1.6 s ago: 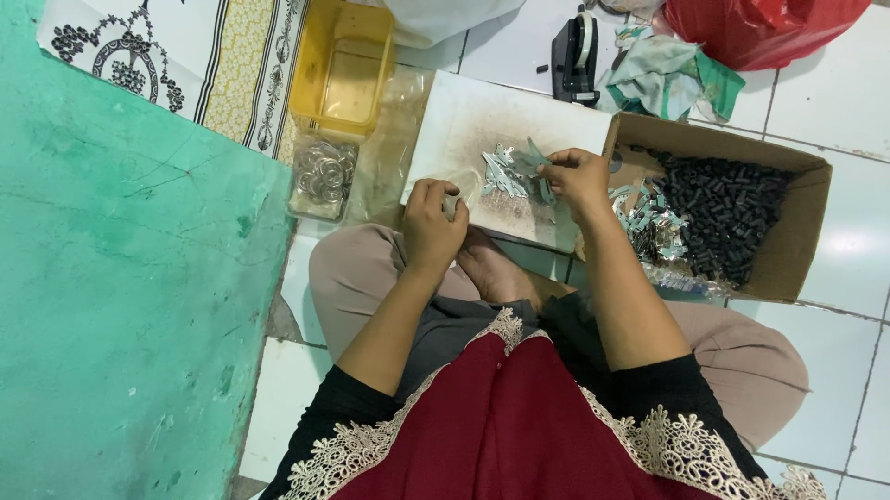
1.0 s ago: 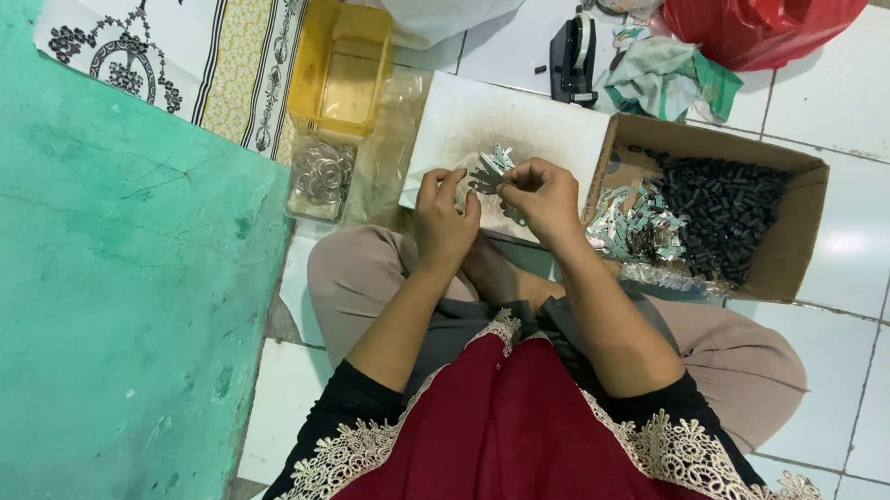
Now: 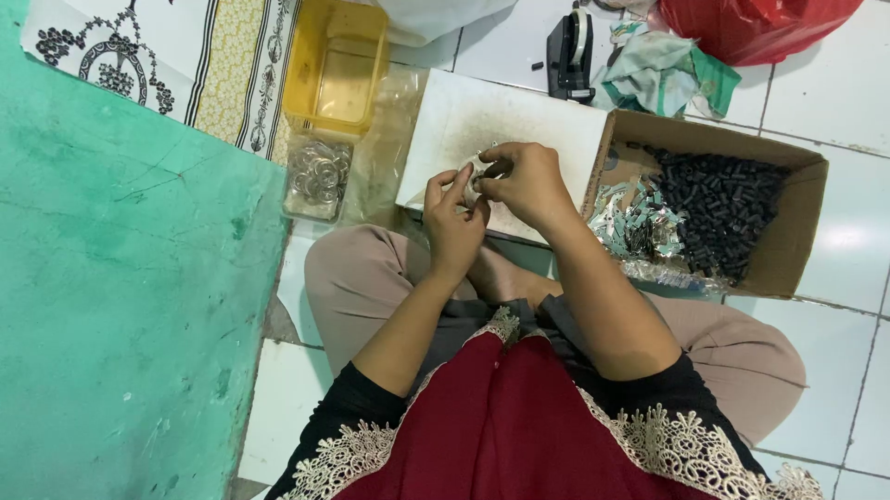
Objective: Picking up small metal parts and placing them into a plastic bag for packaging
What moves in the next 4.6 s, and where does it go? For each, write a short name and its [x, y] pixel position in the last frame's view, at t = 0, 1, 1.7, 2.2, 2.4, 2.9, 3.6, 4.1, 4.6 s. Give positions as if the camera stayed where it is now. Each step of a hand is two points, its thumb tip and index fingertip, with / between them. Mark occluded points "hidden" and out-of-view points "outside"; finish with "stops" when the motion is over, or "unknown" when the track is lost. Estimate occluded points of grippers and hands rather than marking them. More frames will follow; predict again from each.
small clear plastic bag: [470, 192] [459, 184] [458, 190] [458, 188] [456, 189] [460, 190] [450, 197] stops
bunch of flat metal parts: hidden [520, 175] [536, 151] [470, 164] [459, 172] [451, 182] hidden hidden hidden
bunch of flat metal parts: hidden hidden hidden hidden hidden hidden [510, 166] [498, 149] [453, 188]
left hand: [477, 199]/[466, 163] [455, 199]/[453, 168] [451, 194]/[433, 183] [453, 192]/[435, 179] [454, 191]/[439, 181] [447, 192]/[437, 173] [447, 192]/[438, 178] [444, 185]/[434, 173] [441, 193]/[434, 164]
right hand: [480, 185]/[483, 158] [516, 187]/[528, 176] [529, 159]/[535, 156] [464, 167]/[479, 161] [458, 178]/[469, 171] [461, 179]/[469, 168] [507, 176]/[514, 165] [504, 161]/[512, 150] [458, 172]/[466, 153]

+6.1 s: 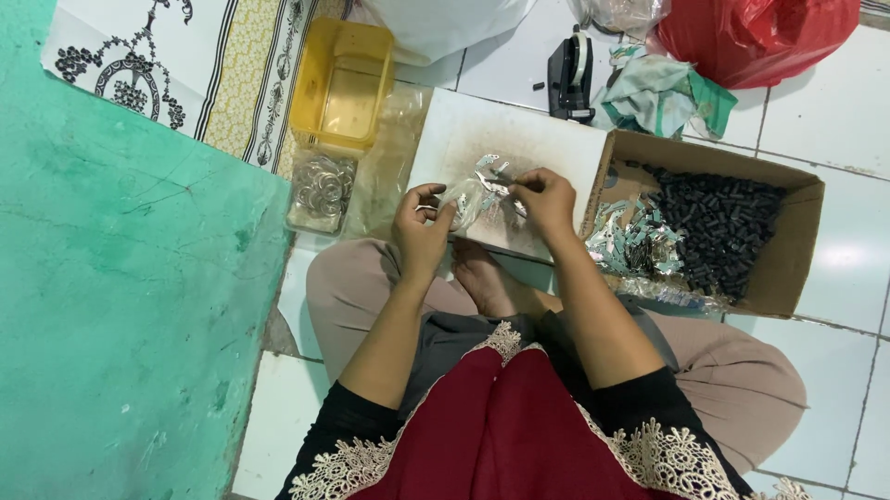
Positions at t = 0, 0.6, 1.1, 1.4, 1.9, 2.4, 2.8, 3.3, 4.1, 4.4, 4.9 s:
small clear plastic bag: [463, 203] [461, 202] [458, 203] [456, 207] [455, 203] [457, 205] [460, 202] [461, 208] [436, 202] stops
bunch of flat metal parts: [501, 179] [475, 199] [468, 212] [459, 199] hidden hidden hidden hidden hidden hidden hidden
bunch of flat metal parts: hidden hidden hidden hidden [522, 200] [513, 197] [514, 177] [469, 197] hidden hidden hidden
bunch of flat metal parts: hidden hidden hidden hidden [489, 171] [489, 171] [489, 171] [489, 171] [488, 172] [490, 180] [492, 193]
left hand: [451, 204]/[440, 188] [449, 191]/[443, 187] [437, 189]/[434, 188] [452, 191]/[448, 190] [438, 191]/[434, 188] [442, 192]/[439, 188] [448, 195]/[444, 191] [456, 196]/[451, 190] [411, 198]/[406, 193] [415, 198]/[408, 192] [423, 199]/[413, 192]
right hand: [511, 190]/[518, 182] [488, 200]/[492, 191] [474, 218]/[477, 207] [468, 204]/[468, 188] [520, 212]/[530, 196] [523, 210]/[527, 203] [518, 188]/[529, 179] [474, 203]/[475, 179] [501, 176]/[496, 156] [473, 201]/[464, 171] [502, 202]/[494, 179]

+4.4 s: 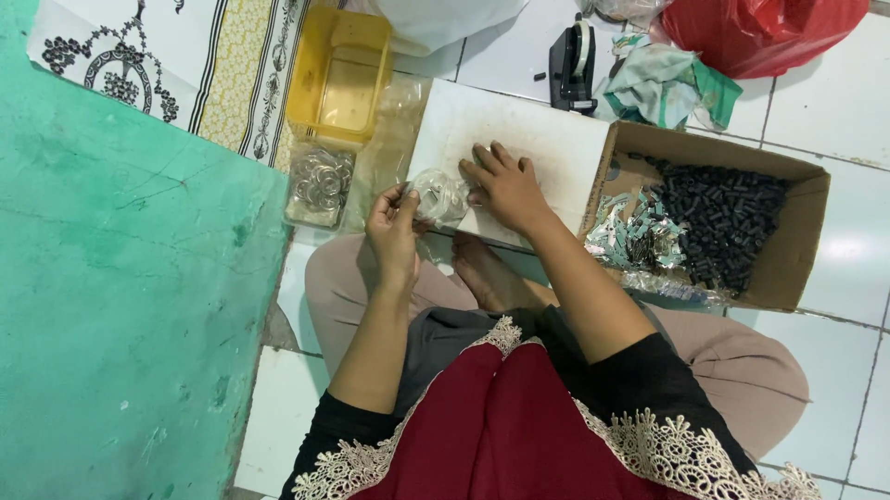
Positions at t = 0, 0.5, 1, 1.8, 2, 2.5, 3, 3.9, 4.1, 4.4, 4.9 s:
small clear plastic bag: [438, 197] [441, 198] [468, 197] [461, 203] [459, 206] [458, 209] [461, 211] [461, 210] [467, 210] [462, 213] [495, 207]
bunch of flat metal parts: [490, 174] [493, 188] [502, 185] [458, 186] [454, 184] [445, 193] hidden hidden hidden hidden hidden
small flat metal part: hidden hidden hidden hidden hidden hidden hidden [498, 194] [498, 178] [459, 200] hidden
left hand: [414, 192]/[407, 187] [422, 193]/[412, 186] [460, 193]/[449, 181] [454, 193]/[449, 184] [452, 195]/[446, 183] [435, 191]/[427, 183] [446, 202]/[435, 190] [443, 202]/[434, 189] [446, 202]/[438, 186] [449, 202]/[442, 186] [478, 205]/[475, 167]
right hand: [473, 196]/[463, 165] [502, 196]/[494, 173] [508, 188]/[508, 176] [458, 188]/[470, 181] [456, 193]/[464, 181] [492, 206]/[490, 190] [487, 219]/[494, 202] [495, 204]/[501, 192] [495, 182]/[506, 170] [457, 206]/[466, 187] [514, 187]/[513, 171]

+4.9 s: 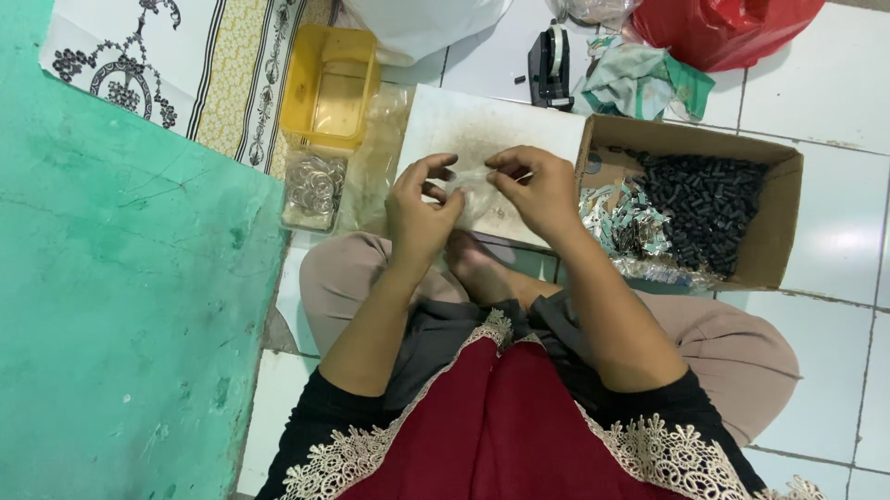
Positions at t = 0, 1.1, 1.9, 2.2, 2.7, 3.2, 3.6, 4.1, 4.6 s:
small clear plastic bag: [474, 196] [523, 203] [518, 184] [515, 182] [514, 207] [522, 197] [518, 196] [503, 202] [504, 201]
left hand: [458, 194]/[452, 158] [501, 243]/[500, 184] [514, 221]/[491, 228] [519, 232]/[505, 211] [512, 213]/[494, 212] [519, 221]/[505, 208] [512, 184]/[501, 172] [481, 161]/[490, 146] [480, 164]/[493, 159]
right hand: [493, 177]/[490, 161] [555, 196]/[560, 190] [546, 181]/[587, 122] [529, 179]/[538, 165] [525, 169]/[528, 166] [528, 158]/[534, 154] [522, 157]/[530, 159] [530, 167]/[524, 154] [516, 175]/[523, 150]

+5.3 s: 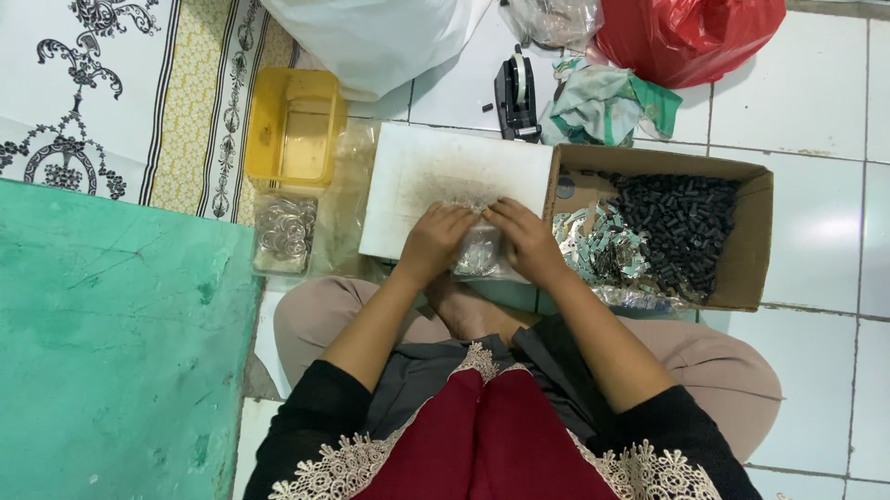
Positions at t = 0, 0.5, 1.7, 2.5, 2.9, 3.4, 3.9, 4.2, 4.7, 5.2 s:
small clear plastic bag: [476, 246] [474, 247] [482, 246] [481, 245] [481, 244] [481, 244] [481, 244] [482, 245] [486, 248] [489, 258]
strip of clear tape: hidden hidden hidden hidden hidden hidden hidden hidden [501, 191] [476, 239]
left hand: [469, 230]/[477, 220] [453, 250]/[471, 205] [471, 254]/[479, 225] [470, 254]/[476, 223] [470, 255]/[475, 222] [468, 255]/[474, 223] [468, 254]/[474, 222] [469, 255]/[475, 221] [476, 253]/[478, 240] [473, 254]/[469, 249]
right hand: [507, 226]/[484, 213] [500, 245]/[480, 219] [479, 270]/[480, 231] [531, 117]/[534, 117] [532, 119]/[546, 118] [533, 130]/[556, 126] [541, 137]/[554, 131] [550, 142]/[553, 145] [504, 185]/[504, 184] [480, 239]/[482, 236]

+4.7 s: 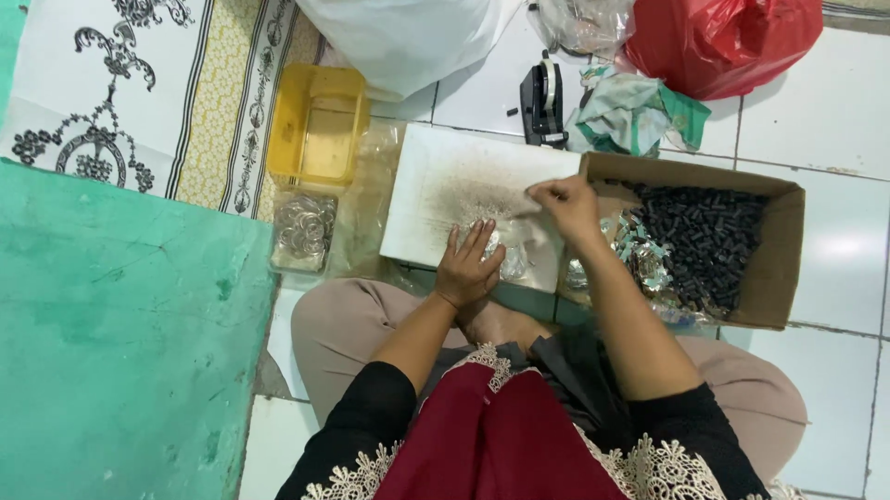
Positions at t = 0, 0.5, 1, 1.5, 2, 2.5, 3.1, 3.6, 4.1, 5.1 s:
strip of clear tape: [526, 199] [498, 245] [498, 244] [501, 240] [495, 243] [498, 233] [494, 239] [497, 236] [498, 246] [499, 246]
left hand: [499, 261]/[501, 248] [495, 261]/[491, 256] [495, 260]/[491, 256] [492, 251]/[494, 237] [499, 245]/[494, 241] [494, 235]/[492, 237] [492, 233]/[489, 234] [492, 234]/[490, 234] [497, 238]/[494, 236] [496, 247]/[498, 240]
right hand: [530, 193]/[529, 192] [502, 247]/[504, 243] [505, 247]/[506, 241] [508, 241]/[506, 239] [498, 250]/[497, 247] [525, 232]/[521, 232] [499, 247]/[500, 238] [498, 250]/[504, 227] [503, 250]/[503, 251] [513, 264]/[504, 238]

